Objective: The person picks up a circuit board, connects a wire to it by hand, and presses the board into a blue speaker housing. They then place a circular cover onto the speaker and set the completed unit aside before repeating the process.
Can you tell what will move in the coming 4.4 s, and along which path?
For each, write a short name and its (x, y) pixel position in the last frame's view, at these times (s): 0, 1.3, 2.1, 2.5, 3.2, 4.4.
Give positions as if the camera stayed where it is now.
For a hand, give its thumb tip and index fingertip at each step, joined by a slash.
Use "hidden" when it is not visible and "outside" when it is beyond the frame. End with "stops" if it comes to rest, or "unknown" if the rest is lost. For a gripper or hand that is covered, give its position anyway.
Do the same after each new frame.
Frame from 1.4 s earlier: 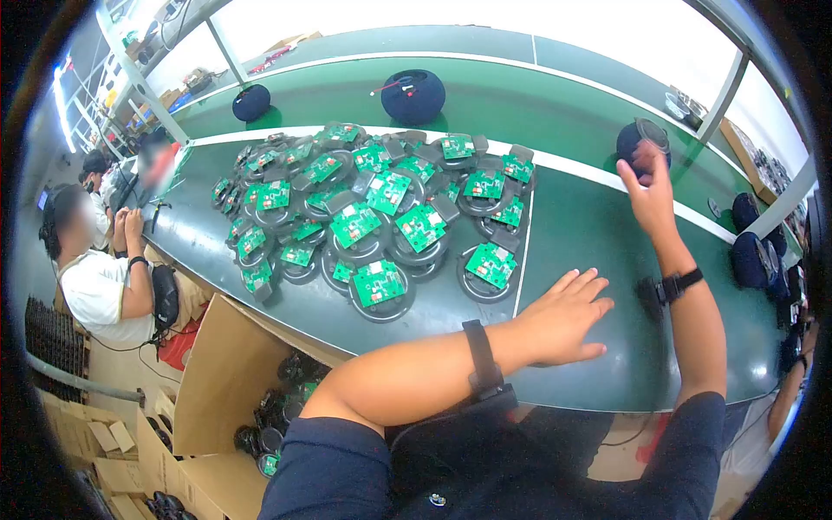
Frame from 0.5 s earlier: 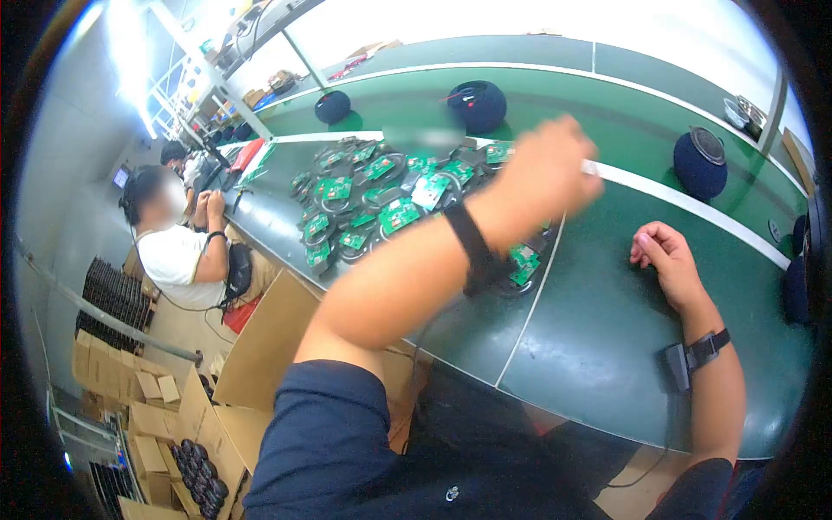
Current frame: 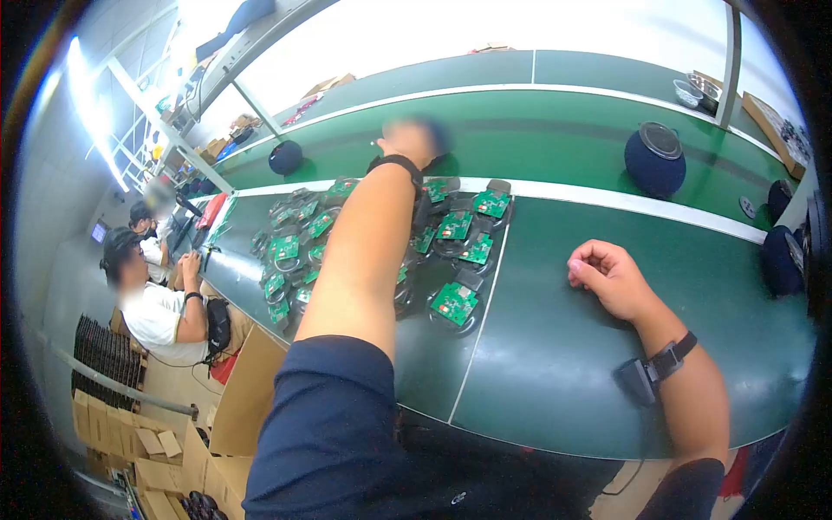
blue round speaker housing: (426, 138) (570, 268) (562, 306) (566, 305) (565, 302) (568, 296)
round base with green circuit board: (454, 307) (454, 307) (473, 334) (467, 332) (507, 317) (513, 263)
left hand: (434, 155)/(417, 131) (486, 301)/(489, 257) (478, 368)/(468, 300) (482, 360)/(464, 294) (503, 288)/(511, 278) (479, 234)/(493, 217)
right hand: (571, 265)/(572, 270) (603, 249)/(600, 217) (570, 328)/(582, 311) (582, 306)/(591, 300) (574, 318)/(590, 299) (570, 297)/(572, 285)

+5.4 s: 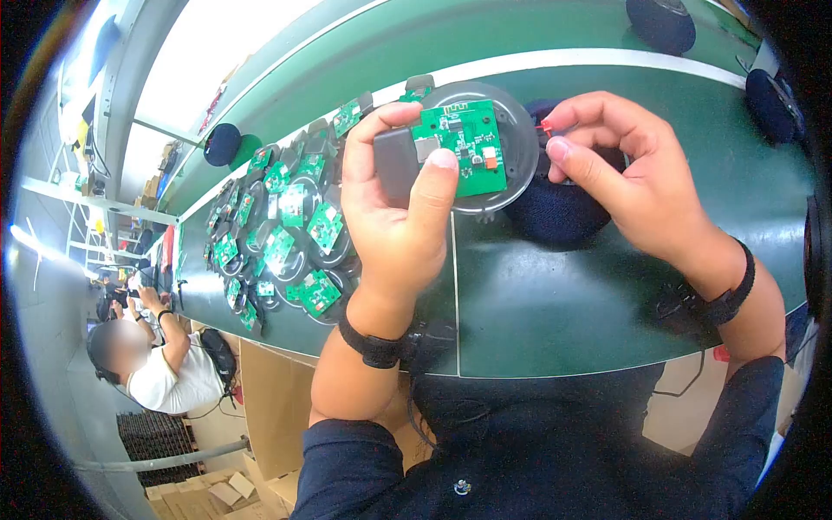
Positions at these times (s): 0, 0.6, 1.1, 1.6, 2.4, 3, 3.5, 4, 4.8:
round base with green circuit board: (468, 149) (496, 159) (499, 153) (501, 151) (524, 199) (475, 168) (477, 167) (488, 168) (494, 164)
left hand: (448, 159)/(399, 111) (479, 172)/(418, 100) (495, 168)/(429, 104) (500, 171)/(442, 111) (511, 231)/(476, 179) (447, 164)/(416, 142) (452, 162)/(423, 130) (473, 165)/(429, 125) (485, 162)/(438, 111)
right hand: (558, 151)/(548, 147) (557, 184)/(559, 174) (549, 191)/(549, 176) (557, 174)/(567, 162) (507, 137)/(501, 110) (550, 116)/(535, 110) (546, 166)/(545, 160) (553, 181)/(555, 167) (529, 183)/(540, 168)

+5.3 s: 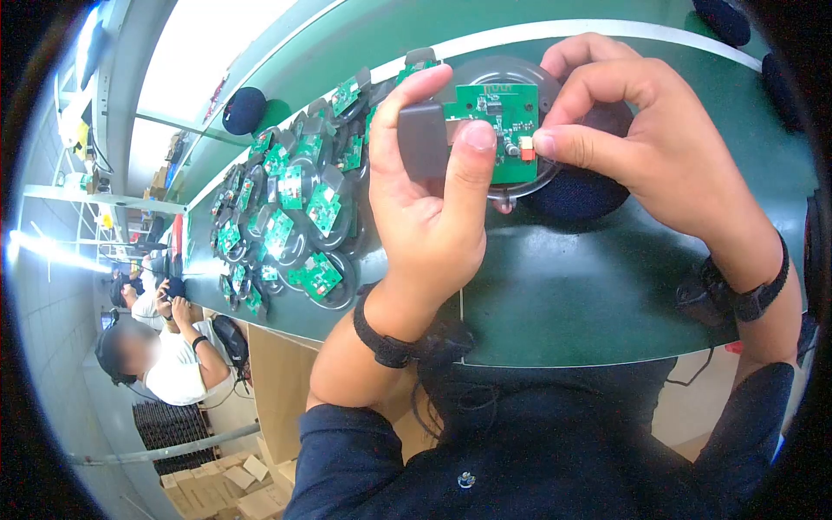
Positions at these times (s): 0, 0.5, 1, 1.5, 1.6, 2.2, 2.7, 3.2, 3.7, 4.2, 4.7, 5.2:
blue round speaker housing: (578, 175) (578, 175) (578, 175) (578, 175) (578, 175) (541, 149) (545, 153) (552, 135) (572, 89) (580, 137) (631, 45) (641, 14)
round base with green circuit board: (495, 134) (499, 128) (494, 113) (483, 114) (494, 130) (470, 161) (492, 188) (504, 171) (551, 86) (572, 96) outside outside
small black circular cover: hidden hidden hidden (499, 86) (518, 109) (503, 141) (509, 168) (491, 171) (336, 122) (408, 58) outside (484, 5)
left hand: (487, 132)/(428, 72) (467, 115)/(430, 70) (458, 121)/(415, 67) (492, 147)/(462, 98) (501, 159)/(490, 119) (509, 152)/(484, 83) (486, 109)/(475, 113) (514, 140)/(492, 118) (411, 138)/(369, 119) (419, 97)/(403, 86) (482, 12)/(475, 10) (485, 13)/(478, 13)
right hand: (554, 146)/(567, 141) (561, 114)/(562, 112) (568, 52)/(545, 47) (589, 131)/(550, 78) (588, 172)/(562, 87) (557, 190)/(498, 41) (561, 175)/(518, 63) (564, 164)/(528, 49) (585, 110)/(569, 7) (600, 140)/(564, 52) (625, 30)/outside (640, 1)/outside

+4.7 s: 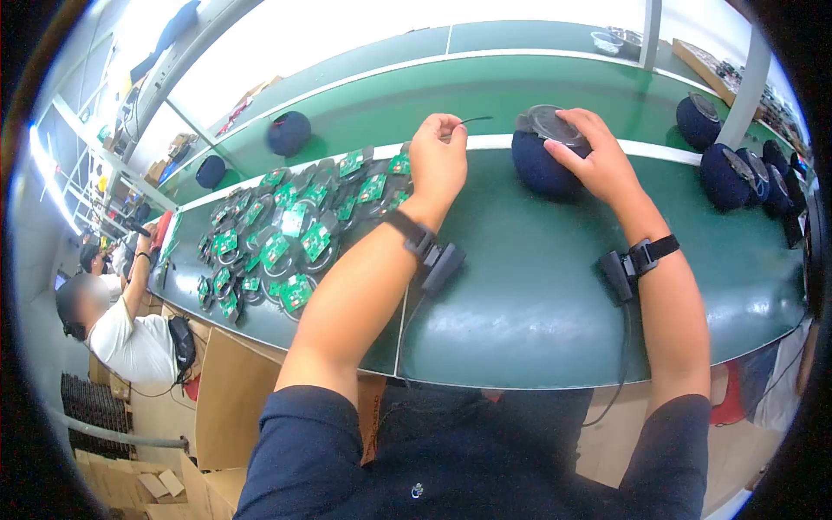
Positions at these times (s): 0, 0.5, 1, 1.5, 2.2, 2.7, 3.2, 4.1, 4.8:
blue round speaker housing: (553, 159) (571, 129) (552, 100) (523, 76) stops
round base with green circuit board: (553, 126) (574, 100) (551, 74) (519, 55) stops
small black circular cover: (473, 121) (467, 118) (461, 112) (463, 108) (444, 99) stops
left hand: (461, 127)/(457, 124) (467, 123)/(462, 122) (483, 130)/(475, 129) (486, 125)/(476, 121) (496, 234)/(508, 204) (497, 251)/(512, 215) (491, 251)/(504, 233) (494, 256)/(512, 222) (495, 251)/(510, 215)
right hand: (550, 148)/(561, 116) (575, 124)/(594, 104) (560, 92)/(579, 80) (543, 127)/(563, 114) (528, 196)/(512, 215) (516, 216)/(509, 217) (532, 211)/(532, 215) (530, 216)/(530, 213) (523, 222)/(524, 215)

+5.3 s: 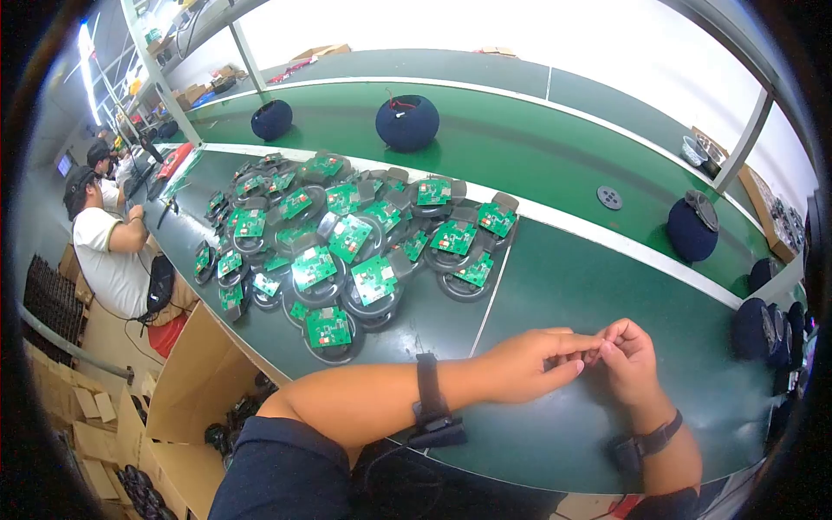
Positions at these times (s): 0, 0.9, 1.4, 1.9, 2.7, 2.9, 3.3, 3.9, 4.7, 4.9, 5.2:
left hand: (577, 368)/(602, 343) (577, 363)/(598, 348) (577, 365)/(599, 349) (577, 364)/(598, 348) (578, 363)/(596, 351) (578, 363)/(594, 343) (576, 366)/(592, 336) (579, 370)/(597, 342) (573, 374)/(593, 348) (578, 357)/(595, 327) (567, 179)/(551, 153)
right hand: (601, 345)/(605, 340) (597, 349)/(601, 347) (598, 352)/(601, 349) (596, 350)/(601, 343) (596, 348)/(601, 344) (605, 343)/(613, 337) (700, 514)/(732, 456) unknown

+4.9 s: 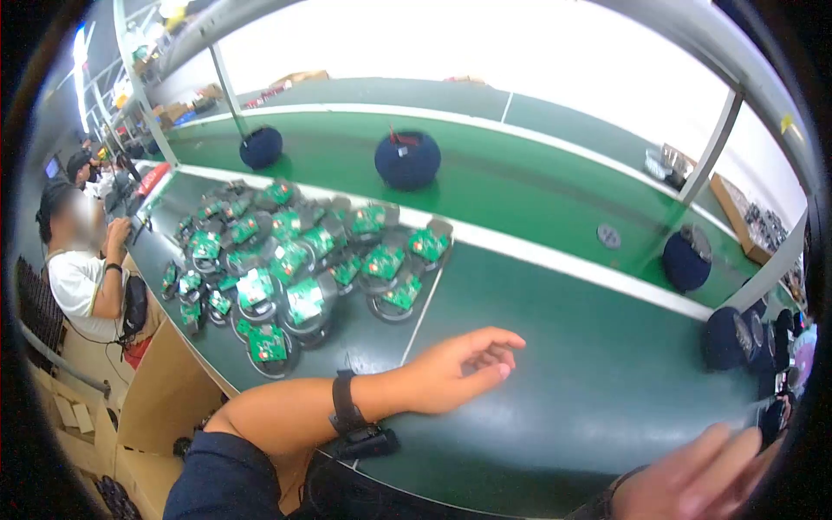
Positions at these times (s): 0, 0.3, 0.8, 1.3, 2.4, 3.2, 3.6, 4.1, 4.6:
blue round speaker housing: (407, 160) (407, 160) (422, 159) (487, 202) (493, 369) (490, 369) (492, 370) (477, 399) (476, 400)
round base with green circuit board: (382, 265) (382, 265) (382, 265) (382, 265) (382, 265) (382, 265) (387, 264) (436, 307) (440, 323)
left hand: (502, 377)/(521, 346) (486, 199)/(472, 174) (428, 173)/(422, 153) (470, 234)/(480, 188) (438, 283)/(435, 255) (413, 291)/(397, 242) (408, 277)/(400, 244) (430, 311)/(433, 277) (436, 327)/(443, 295)

